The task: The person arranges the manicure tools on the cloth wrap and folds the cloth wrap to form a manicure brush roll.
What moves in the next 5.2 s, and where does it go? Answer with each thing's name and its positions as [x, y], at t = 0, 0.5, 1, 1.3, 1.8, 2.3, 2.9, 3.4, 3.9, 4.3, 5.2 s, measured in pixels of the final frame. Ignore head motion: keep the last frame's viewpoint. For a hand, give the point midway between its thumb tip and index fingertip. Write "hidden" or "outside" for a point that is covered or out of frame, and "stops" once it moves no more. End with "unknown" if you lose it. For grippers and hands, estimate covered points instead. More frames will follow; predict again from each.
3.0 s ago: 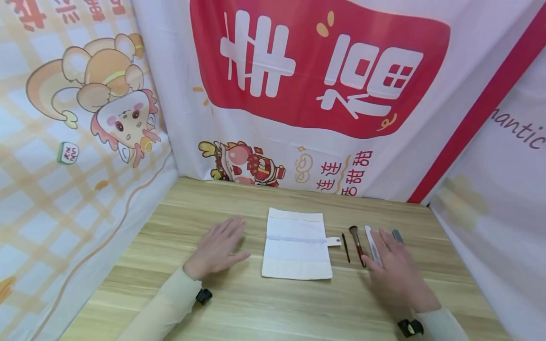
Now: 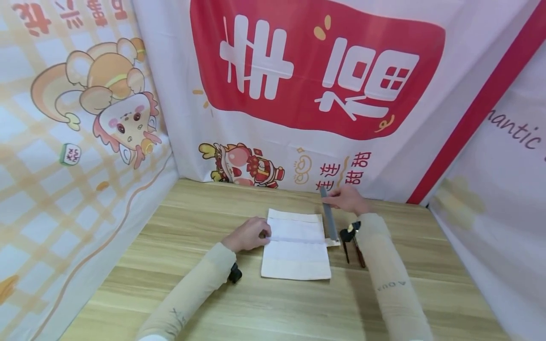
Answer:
grey nail file: [328, 214] [287, 209] [279, 209] [278, 212] [276, 226] [275, 232] [275, 233] [276, 234] [275, 237] [274, 240] [272, 250]
left hand: [266, 240] [266, 239] [266, 237] [266, 236] [266, 235] [265, 238] [264, 258] [264, 260] [264, 259] [264, 259] [268, 244]
right hand: [320, 201] [283, 198] [280, 197] [278, 202] [275, 215] [273, 222] [276, 214] [273, 214] [272, 220] [270, 225] [312, 226]

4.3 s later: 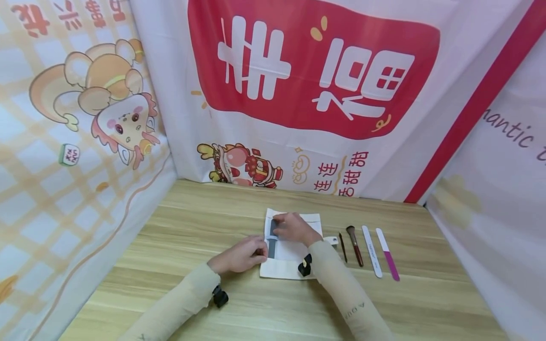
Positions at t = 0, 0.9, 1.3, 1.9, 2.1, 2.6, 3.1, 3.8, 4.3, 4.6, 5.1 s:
grey nail file: [272, 240] [266, 249] stops
pink and white nail file: [387, 254] [387, 254] [387, 254] [387, 254] [383, 253] [386, 253] [379, 241] [303, 215] [287, 207] [284, 214] [285, 225]
left hand: [262, 259] [266, 244] [273, 237] stops
right hand: [269, 225] [310, 226] [357, 237] [377, 248] [379, 247] [382, 250] [374, 237] [300, 212] [285, 203] [282, 211] [283, 221]

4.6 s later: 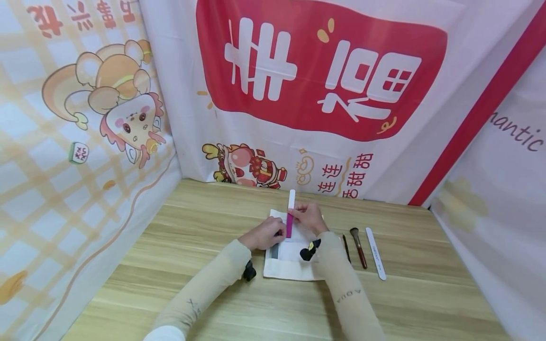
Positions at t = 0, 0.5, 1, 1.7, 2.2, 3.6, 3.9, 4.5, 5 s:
pink and white nail file: [290, 214] [291, 226] [290, 234] [290, 235] [289, 237] [291, 252] stops
left hand: [281, 238] [281, 238] [281, 240] [280, 260] [281, 261] [283, 257] [288, 245] [292, 240] [293, 241]
right hand: [286, 212] [287, 222] [290, 227] [282, 218] [282, 222] [297, 227] [329, 232] [372, 245] [369, 247]

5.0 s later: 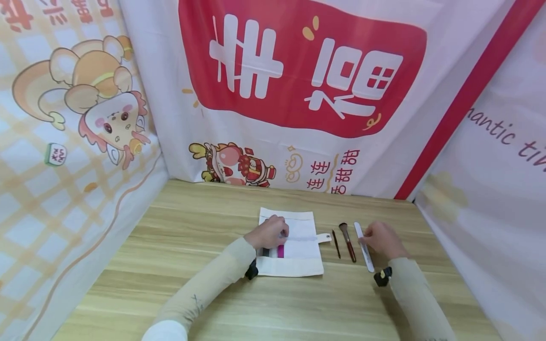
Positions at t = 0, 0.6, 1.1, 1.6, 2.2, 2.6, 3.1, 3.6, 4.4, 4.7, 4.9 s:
white nail file: [364, 247] [364, 245] [361, 240] [338, 218] [301, 206] [295, 207] [292, 215] [290, 225] [289, 234] stops
left hand: [283, 238] [283, 239] [283, 238] [283, 238] [283, 237] [284, 237] [283, 237] [283, 236] [279, 243] [278, 257] [279, 260]
right hand: [357, 242] [359, 239] [356, 233] [332, 211] [296, 199] [291, 200] [287, 209] [287, 218] [291, 224] [289, 213] [286, 217]

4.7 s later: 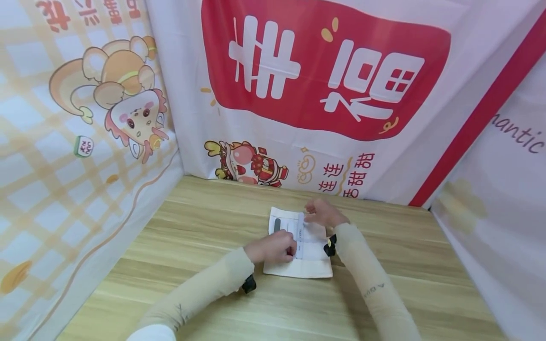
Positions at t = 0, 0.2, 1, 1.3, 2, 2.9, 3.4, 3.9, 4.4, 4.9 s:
white nail file: [300, 234] [300, 236] [301, 239] [301, 239] [299, 252] stops
thin dark nail brush: [347, 249] [347, 249] [347, 249] [347, 249] [347, 249] [348, 248] [346, 246] [346, 240] [333, 224] [314, 221]
left hand: [288, 257] [289, 259] [289, 259] [290, 259] [292, 254] [301, 237] stops
right hand: [300, 214] [297, 217] [295, 223] [295, 225] [310, 224] [344, 239] [343, 241] [341, 234] [327, 217] [310, 213]

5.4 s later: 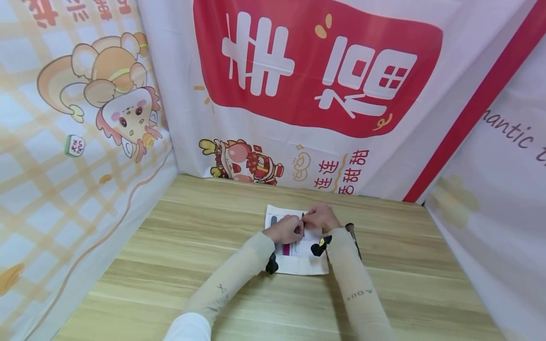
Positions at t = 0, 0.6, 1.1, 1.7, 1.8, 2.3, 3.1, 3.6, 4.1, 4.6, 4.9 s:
thin dark nail brush: [303, 225] [304, 235] [303, 237] [303, 242] [304, 247] stops
dusting brush with dark red handle: [354, 242] [354, 242] [354, 242] [354, 242] [354, 242] [354, 242] [353, 242] [351, 236] [339, 213] [319, 205] [311, 211]
right hand: [300, 219] [300, 229] [303, 228] [303, 229] [307, 225] [342, 222] [349, 240] [347, 234] [334, 212] [314, 203] [307, 209]

